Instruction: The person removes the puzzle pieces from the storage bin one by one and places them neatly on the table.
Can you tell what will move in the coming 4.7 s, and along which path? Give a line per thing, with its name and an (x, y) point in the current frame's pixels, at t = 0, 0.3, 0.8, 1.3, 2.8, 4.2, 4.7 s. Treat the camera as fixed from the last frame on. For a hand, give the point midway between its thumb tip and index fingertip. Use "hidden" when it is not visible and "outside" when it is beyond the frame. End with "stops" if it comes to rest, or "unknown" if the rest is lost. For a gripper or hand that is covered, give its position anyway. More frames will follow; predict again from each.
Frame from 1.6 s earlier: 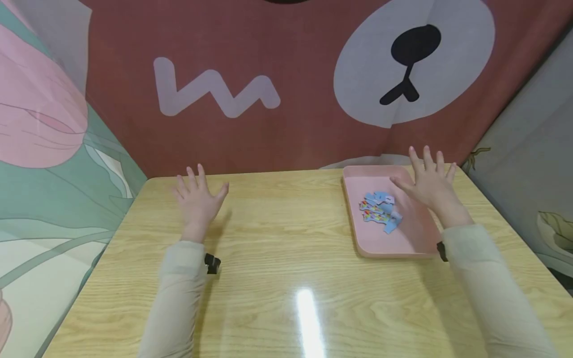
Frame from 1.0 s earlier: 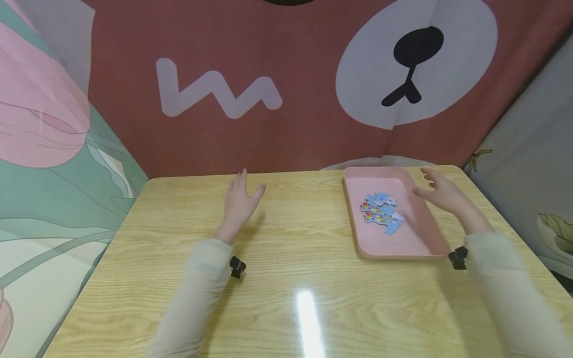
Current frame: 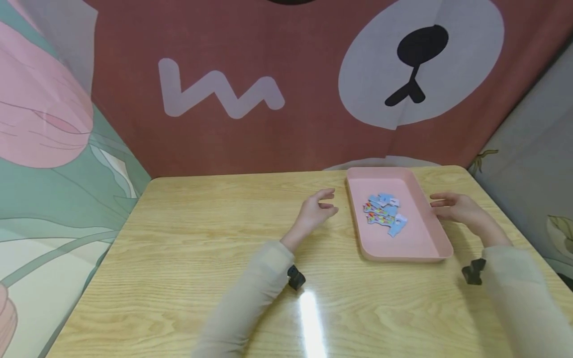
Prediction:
pink plastic tray: (397, 214) (397, 214) (394, 214) (384, 215) (365, 213) stops
long blue and white puzzle piece: (397, 226) (397, 226) (397, 226) (397, 226) (368, 224) (347, 191) (313, 184)
left hand: (339, 199) (356, 203) (370, 209) (377, 218) (368, 228) (348, 198) (315, 188)
right hand: (434, 203) (433, 206) (430, 206) (420, 208) (400, 206) stops

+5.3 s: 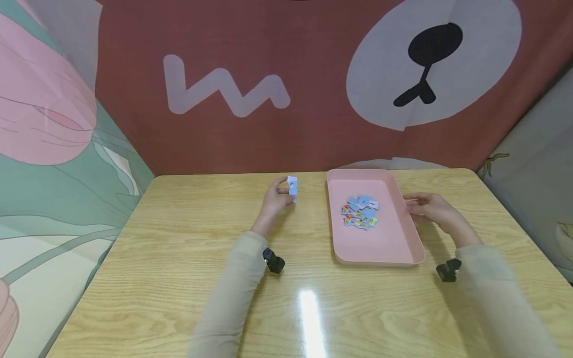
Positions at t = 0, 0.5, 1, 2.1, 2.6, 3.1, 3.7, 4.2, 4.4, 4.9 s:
long blue and white puzzle piece: (293, 189) (284, 192) (282, 196) (282, 199) stops
left hand: (293, 187) (284, 191) (283, 195) (281, 200) (283, 200) (319, 192) (353, 200) (363, 202) stops

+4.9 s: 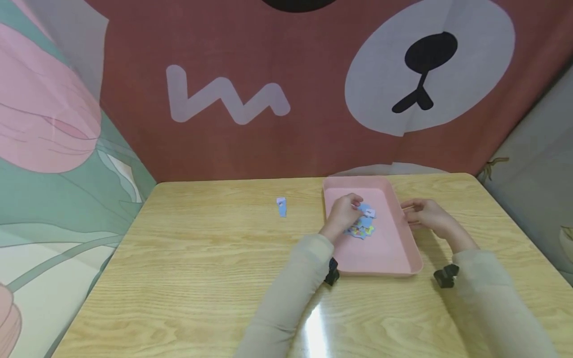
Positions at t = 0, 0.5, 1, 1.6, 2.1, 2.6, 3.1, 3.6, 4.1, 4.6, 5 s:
blue and white puzzle piece with dark mark: (369, 212) (369, 212) (370, 212) (371, 212) (375, 212) (373, 213) (369, 199) (326, 195) (289, 200) (264, 199) (255, 202)
left hand: (366, 207) (364, 209) (366, 211) (370, 213) (372, 216) (373, 213) (366, 203) (326, 198) (287, 203) (261, 202) (253, 204)

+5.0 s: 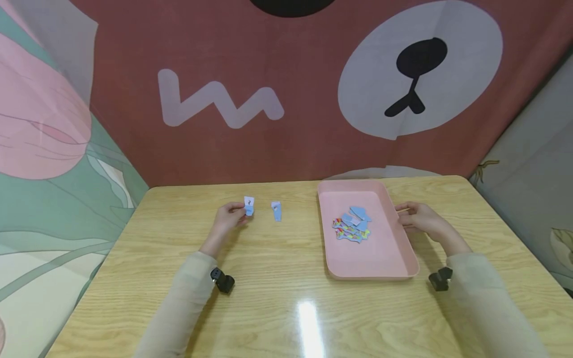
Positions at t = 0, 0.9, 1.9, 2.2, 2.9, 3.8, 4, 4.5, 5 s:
left hand: (247, 208) (251, 211) (253, 206) (274, 199) (337, 204) (357, 213) (357, 213) (354, 213) (356, 218)

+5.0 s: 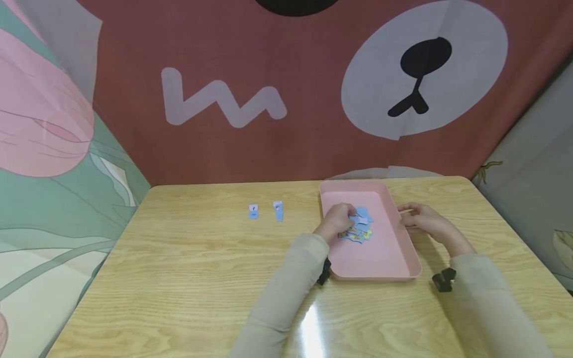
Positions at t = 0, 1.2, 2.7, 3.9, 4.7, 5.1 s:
short blue and white puzzle piece: (359, 220) (357, 209) (286, 197) (241, 202) (236, 208) (234, 208)
left hand: (359, 218) (358, 208) (287, 195) (239, 202) (234, 209) (232, 210)

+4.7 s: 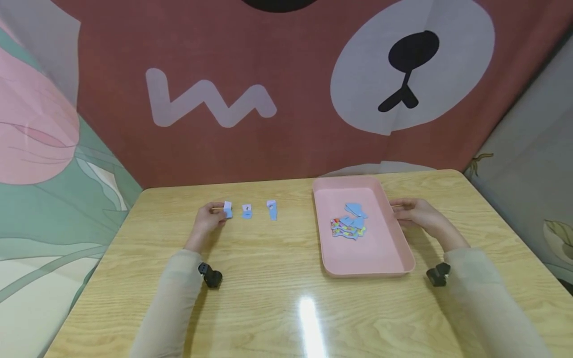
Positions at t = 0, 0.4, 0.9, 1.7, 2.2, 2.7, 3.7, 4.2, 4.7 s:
left hand: (227, 210) (225, 211) (224, 213) (241, 200) (286, 190) (330, 198) (352, 217) (351, 220) (355, 224)

